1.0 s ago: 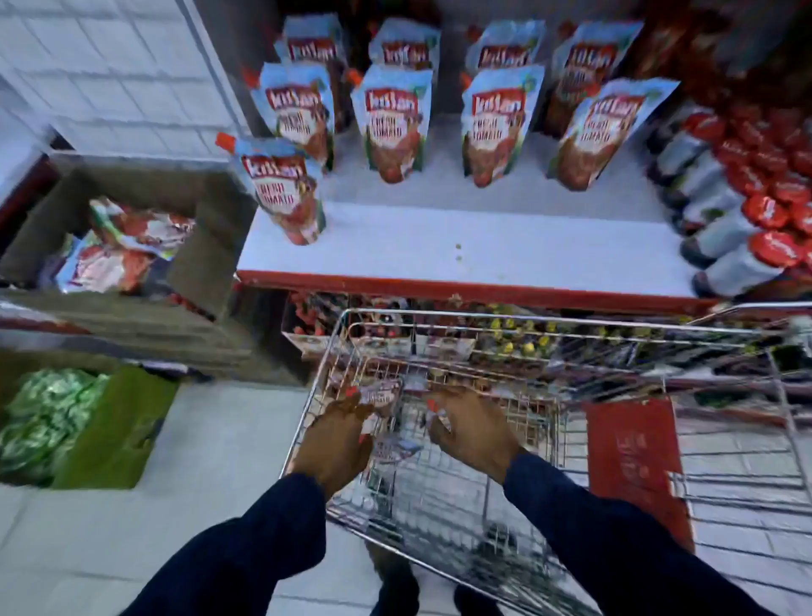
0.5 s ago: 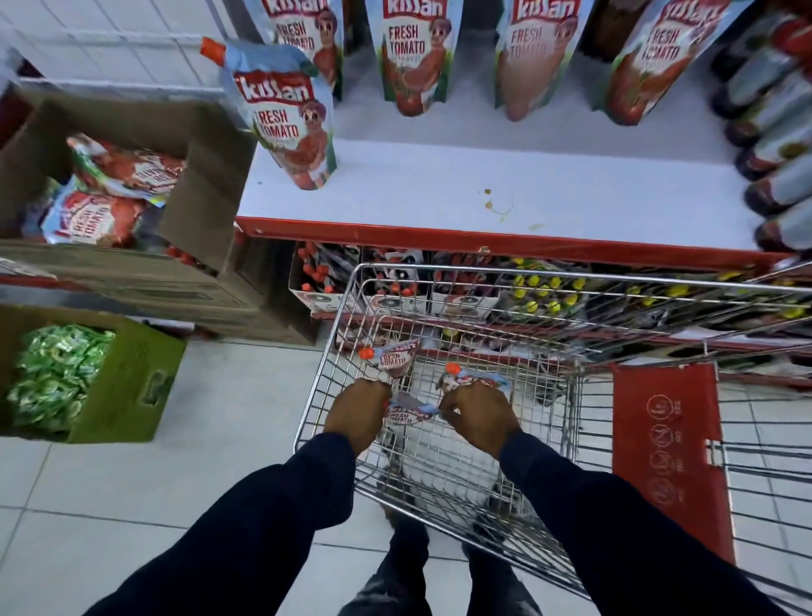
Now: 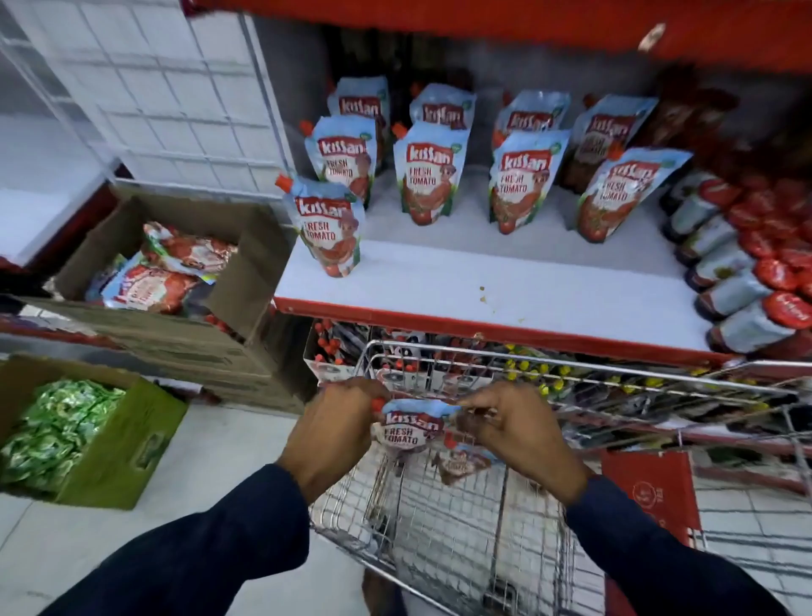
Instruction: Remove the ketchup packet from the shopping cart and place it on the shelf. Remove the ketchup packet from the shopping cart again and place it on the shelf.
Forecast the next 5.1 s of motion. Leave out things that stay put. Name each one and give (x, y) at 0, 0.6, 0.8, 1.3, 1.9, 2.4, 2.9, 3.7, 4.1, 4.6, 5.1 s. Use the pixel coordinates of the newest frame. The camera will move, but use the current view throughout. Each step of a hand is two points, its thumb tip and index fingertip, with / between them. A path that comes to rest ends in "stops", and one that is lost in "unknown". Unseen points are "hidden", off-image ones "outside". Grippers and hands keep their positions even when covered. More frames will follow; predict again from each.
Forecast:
Kissan tomato ketchup pouch: (410, 425) (413, 243) (418, 223) (422, 234) stops
Kissan tomato ketchup pouch: (463, 460) (463, 460) (463, 460) (463, 460) (463, 460) (463, 460) (475, 459) (526, 410) (562, 286) (551, 235) (543, 247)
left hand: (365, 418)/(393, 405) (374, 197)/(390, 185) (386, 174)/(401, 161) (398, 190)/(413, 173) (400, 213)/(407, 165) (441, 396)/(453, 336) (440, 451)/(450, 446) (477, 396)/(495, 377) (515, 252)/(524, 230) (509, 206)/(522, 195) (518, 220)/(521, 203)
right hand: (455, 414)/(446, 408) (465, 207)/(462, 204) (461, 190)/(461, 187) (465, 200)/(463, 196) (466, 222)/(473, 186) (499, 391)/(509, 331) (498, 467)/(500, 453) (562, 393)/(559, 401) (605, 251)/(601, 252) (593, 207)/(588, 209) (589, 219)/(586, 216)

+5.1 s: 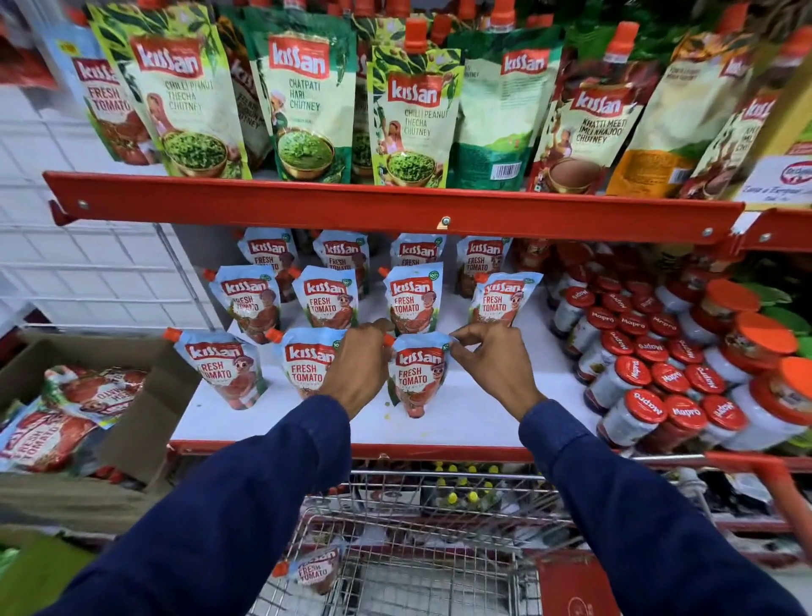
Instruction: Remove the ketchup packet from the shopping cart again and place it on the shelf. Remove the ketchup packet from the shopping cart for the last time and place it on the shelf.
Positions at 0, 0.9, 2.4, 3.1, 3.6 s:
Kissan tomato ketchup pouch: (316, 568) hidden (406, 507) (519, 390) (513, 381)
left hand: (389, 351)/(392, 334) (307, 581)/(305, 511) (355, 493)/(380, 468) (494, 366)/(500, 351) (491, 355)/(499, 344)
right hand: (453, 343)/(453, 339) (373, 544)/(386, 481) (456, 467)/(448, 461) (574, 354)/(563, 351) (564, 344)/(556, 339)

